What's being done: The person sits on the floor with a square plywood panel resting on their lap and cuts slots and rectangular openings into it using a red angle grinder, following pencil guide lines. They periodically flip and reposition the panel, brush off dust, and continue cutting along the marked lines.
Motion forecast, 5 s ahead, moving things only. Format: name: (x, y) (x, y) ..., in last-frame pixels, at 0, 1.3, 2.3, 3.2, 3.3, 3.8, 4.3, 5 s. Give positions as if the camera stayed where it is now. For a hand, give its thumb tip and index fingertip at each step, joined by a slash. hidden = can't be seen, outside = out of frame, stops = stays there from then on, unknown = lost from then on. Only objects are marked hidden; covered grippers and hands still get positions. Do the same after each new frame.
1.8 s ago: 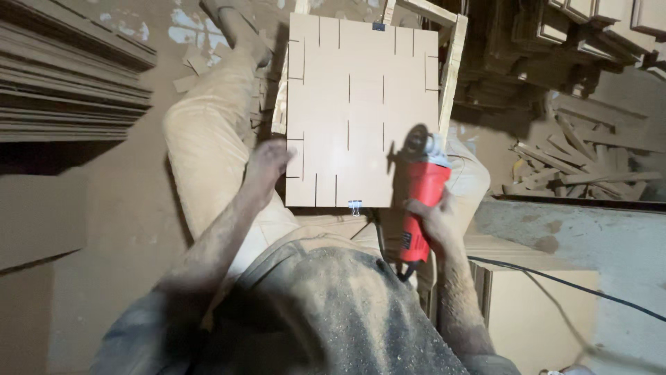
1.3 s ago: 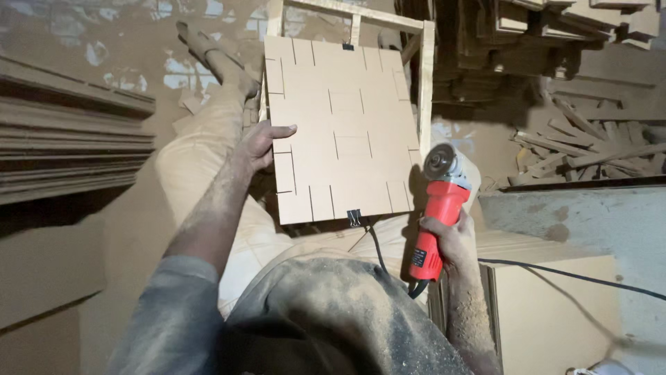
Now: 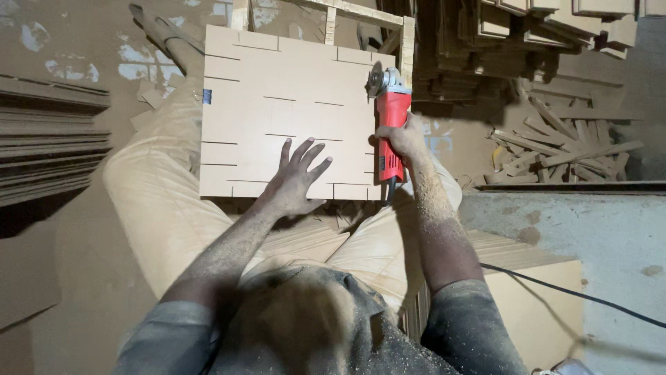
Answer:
slotted plywood panel: (293, 115) (292, 110) (288, 108) (295, 110) (299, 112) (327, 145) (333, 137) (332, 141)
red angle grinder: (392, 123) (395, 170) (390, 182) (415, 192) (413, 196) (356, 192) (301, 140) (293, 146)
left hand: (321, 205)/(328, 158) (324, 198)/(326, 150) (323, 193)/(325, 147) (220, 170)/(205, 148) (229, 176)/(215, 156) (271, 209)/(254, 184) (272, 211)/(257, 188) (272, 212)/(257, 189)
right hand: (379, 132)/(384, 121) (382, 180)/(393, 163) (376, 191)/(387, 174) (399, 202)/(407, 182) (397, 206)/(405, 184) (344, 205)/(355, 179) (291, 156)/(292, 136) (277, 162)/(282, 148)

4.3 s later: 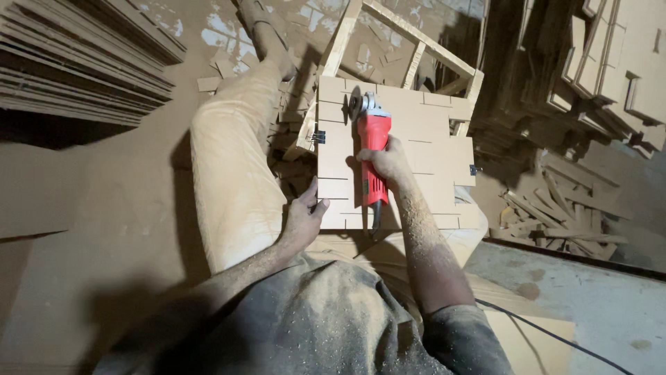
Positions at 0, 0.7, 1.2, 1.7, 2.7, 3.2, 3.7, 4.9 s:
red angle grinder: (374, 146) (371, 148) (377, 197) (373, 223) (369, 229) (402, 198) (394, 177) (401, 191)
left hand: (327, 200)/(316, 176) (327, 201)/(317, 177) (318, 182)/(317, 185) (316, 169)/(318, 176) stops
right hand: (361, 157)/(365, 140) (353, 158)/(358, 148) (365, 208)/(371, 185) (359, 232)/(366, 211) (355, 236)/(360, 213) (386, 209)/(393, 189) (381, 186)/(387, 167) (387, 200)/(395, 183)

